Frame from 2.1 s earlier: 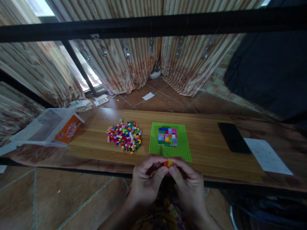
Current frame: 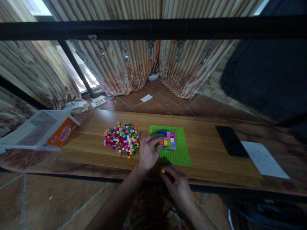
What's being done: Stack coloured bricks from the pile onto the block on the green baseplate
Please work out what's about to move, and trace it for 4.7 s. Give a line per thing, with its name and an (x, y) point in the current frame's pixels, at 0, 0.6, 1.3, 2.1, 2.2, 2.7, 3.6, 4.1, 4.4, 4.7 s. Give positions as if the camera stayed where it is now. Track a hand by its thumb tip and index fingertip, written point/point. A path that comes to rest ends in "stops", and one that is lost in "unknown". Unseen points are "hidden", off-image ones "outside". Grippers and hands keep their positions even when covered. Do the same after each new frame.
yellow brick: (163, 171) (164, 173) (164, 174) (165, 177) (169, 177) (172, 171) (176, 165) (177, 142) (173, 141) (173, 141)
yellow brick: hidden hidden hidden hidden hidden hidden (169, 166) (163, 169) stops
left hand: (161, 145)/(162, 140) (160, 143)/(162, 141) (162, 144)/(164, 142) (161, 146)/(163, 144) (162, 146)/(164, 142) (171, 170)/(173, 171) (173, 168)/(171, 167) (166, 169)/(164, 169) stops
right hand: (163, 173)/(159, 170) (163, 176)/(160, 173) (163, 176)/(160, 174) (164, 180)/(161, 175) (168, 180)/(165, 175) (173, 175)/(168, 168) (178, 167)/(173, 163) (178, 143)/(176, 144) (176, 142)/(173, 143) (174, 142)/(171, 143)

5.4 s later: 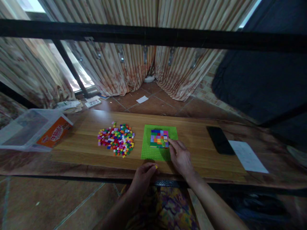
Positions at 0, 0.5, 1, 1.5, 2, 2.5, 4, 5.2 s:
yellow brick: (166, 141) (166, 141) (166, 139) (165, 137) (163, 137) (161, 136) (163, 141) (163, 141)
left hand: (159, 166)/(158, 167) (161, 165)/(160, 169) (160, 165)/(160, 169) (160, 165)/(160, 168) (161, 166)/(160, 169) (161, 165)/(159, 170) (147, 149)/(145, 142) (146, 159)/(147, 151)
right hand: (171, 146)/(166, 139) (170, 147)/(166, 144) (167, 139)/(166, 139) (165, 138)/(166, 138) (164, 137)/(165, 138) (161, 137)/(164, 138) (163, 140)/(163, 140) (169, 156)/(168, 157)

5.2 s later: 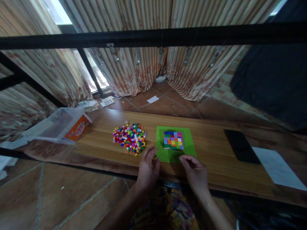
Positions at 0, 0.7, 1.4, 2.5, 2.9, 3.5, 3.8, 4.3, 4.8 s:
pink brick: hidden hidden (143, 147) (191, 145) (183, 141) (181, 139) (181, 138) (180, 140) (180, 140)
left hand: (158, 159)/(159, 150) (135, 158)/(136, 155) (131, 155)/(132, 151) (107, 142)/(106, 140) (108, 143)/(107, 140) stops
right hand: (181, 158)/(181, 158) (146, 151)/(142, 151) (144, 149)/(142, 150) (192, 142)/(190, 145) (184, 141)/(182, 143) (185, 141)/(182, 140) (183, 141)/(181, 140) stops

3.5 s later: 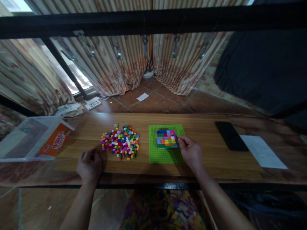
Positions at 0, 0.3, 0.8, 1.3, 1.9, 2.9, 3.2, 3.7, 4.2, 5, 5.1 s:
light blue brick: hidden hidden hidden hidden hidden (160, 157) (179, 147) (175, 145) stops
right hand: (180, 139)/(176, 138) (178, 140)/(176, 138) (176, 140)/(176, 139) (176, 140)/(177, 140) (136, 161)/(137, 160) (162, 157)/(160, 152) (181, 149)/(179, 147) (177, 143)/(177, 142) (176, 143)/(176, 140) (176, 139)/(176, 139) (176, 139)/(176, 140)

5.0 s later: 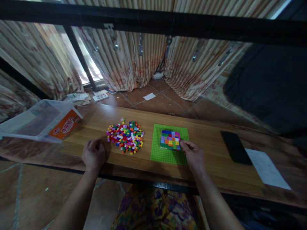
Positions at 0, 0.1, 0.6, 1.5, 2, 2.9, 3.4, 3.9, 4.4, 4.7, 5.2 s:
magenta brick: hidden hidden hidden hidden hidden hidden (136, 147) (164, 160) (178, 145) stops
left hand: (101, 143)/(101, 140) (101, 143)/(101, 140) (101, 143)/(102, 141) (101, 144)/(103, 142) (109, 143)/(110, 141) (107, 136)/(110, 136) (136, 150)/(136, 149) (164, 161)/(165, 158) (170, 159)/(171, 149) (175, 160)/(175, 147) (176, 161)/(176, 145)
right hand: (181, 142)/(180, 142) (180, 142)/(180, 142) (187, 141)/(184, 144) (133, 158)/(129, 159) (131, 153)/(129, 156) (139, 164)/(136, 165) (151, 161)/(147, 162) (167, 161)/(164, 159) (182, 147)/(179, 146) (180, 146)/(179, 145) (181, 143)/(179, 142)

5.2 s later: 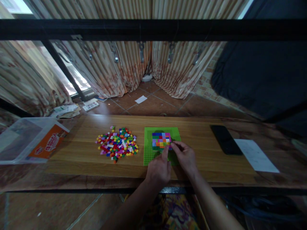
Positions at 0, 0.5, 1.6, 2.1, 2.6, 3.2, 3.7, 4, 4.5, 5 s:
small pink-purple brick: hidden hidden hidden (104, 145) (134, 151) (154, 145) (155, 144) stops
left hand: (169, 163)/(168, 146) (168, 165)/(168, 148) (101, 154)/(99, 149) (104, 148)/(105, 146) (136, 150)/(140, 149) (154, 146)/(156, 146) (154, 145)/(155, 144) (152, 145)/(154, 143) (154, 142)/(153, 142) (155, 142)/(154, 142)

